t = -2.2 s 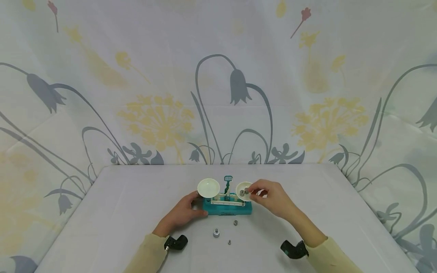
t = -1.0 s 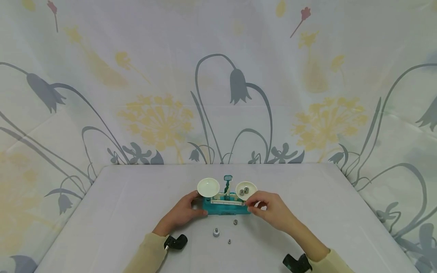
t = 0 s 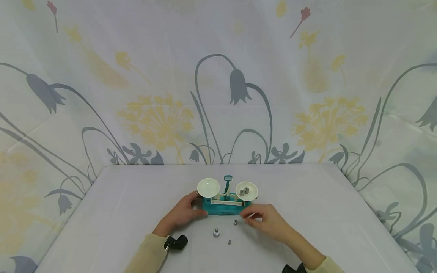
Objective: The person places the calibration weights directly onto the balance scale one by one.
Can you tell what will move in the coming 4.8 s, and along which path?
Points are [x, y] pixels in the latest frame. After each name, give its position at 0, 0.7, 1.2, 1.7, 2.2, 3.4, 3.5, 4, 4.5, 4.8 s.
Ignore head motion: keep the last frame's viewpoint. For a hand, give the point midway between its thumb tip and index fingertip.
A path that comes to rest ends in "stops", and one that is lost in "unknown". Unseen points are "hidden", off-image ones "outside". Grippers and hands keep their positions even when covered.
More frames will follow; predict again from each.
right hand: [243, 218] [239, 222] [238, 225] [237, 229] stops

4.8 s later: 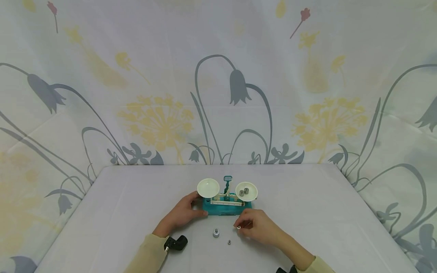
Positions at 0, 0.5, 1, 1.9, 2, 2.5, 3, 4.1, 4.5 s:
small silver calibration weight: [239, 227] [240, 226] [240, 225] [242, 221] [242, 220] [244, 217] [246, 211] [251, 200] [252, 195]
right hand: [238, 229] [239, 228] [240, 227] [241, 222] [241, 221] [243, 218] [246, 212] [251, 200] [253, 195]

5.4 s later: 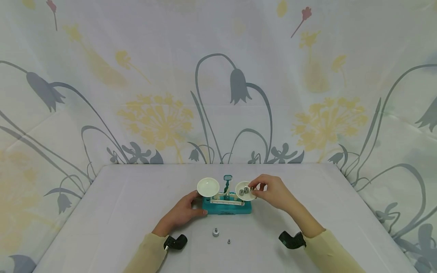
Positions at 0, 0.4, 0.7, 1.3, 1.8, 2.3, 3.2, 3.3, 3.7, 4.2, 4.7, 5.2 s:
right hand: [252, 189] [252, 189] [253, 190] [254, 189] [256, 188] [259, 186] [257, 195] [256, 197] [254, 199] stops

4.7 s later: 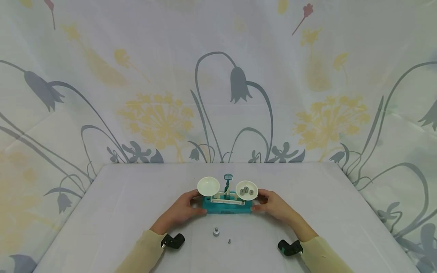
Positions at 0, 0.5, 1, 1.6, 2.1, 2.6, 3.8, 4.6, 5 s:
left hand: [209, 201] [203, 199] [196, 205] [203, 216] [212, 222] [217, 225] [220, 231] stops

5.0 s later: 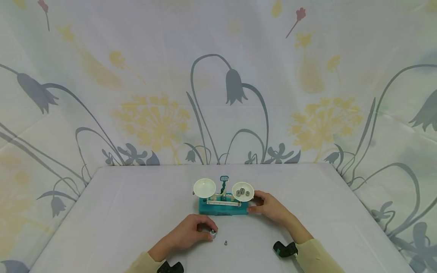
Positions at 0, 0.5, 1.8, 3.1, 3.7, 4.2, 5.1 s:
large silver calibration weight: [213, 233] [212, 232] [212, 231] [207, 218] [203, 210] [199, 204] [199, 190]
left hand: [217, 232] [217, 230] [216, 229] [212, 218] [208, 210] [205, 204] [204, 190]

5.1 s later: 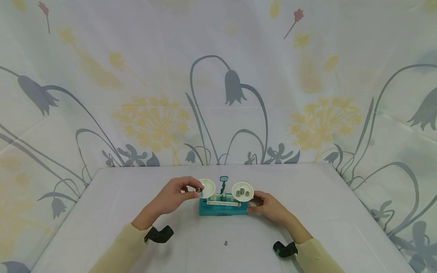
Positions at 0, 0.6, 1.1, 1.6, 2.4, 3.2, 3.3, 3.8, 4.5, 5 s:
large silver calibration weight: [199, 190] [200, 186] [203, 183] [205, 183] [206, 187] stops
left hand: [204, 191] [205, 185] [208, 183] [209, 182] [211, 186] [210, 184] [210, 184] [208, 186] [207, 192] [208, 199]

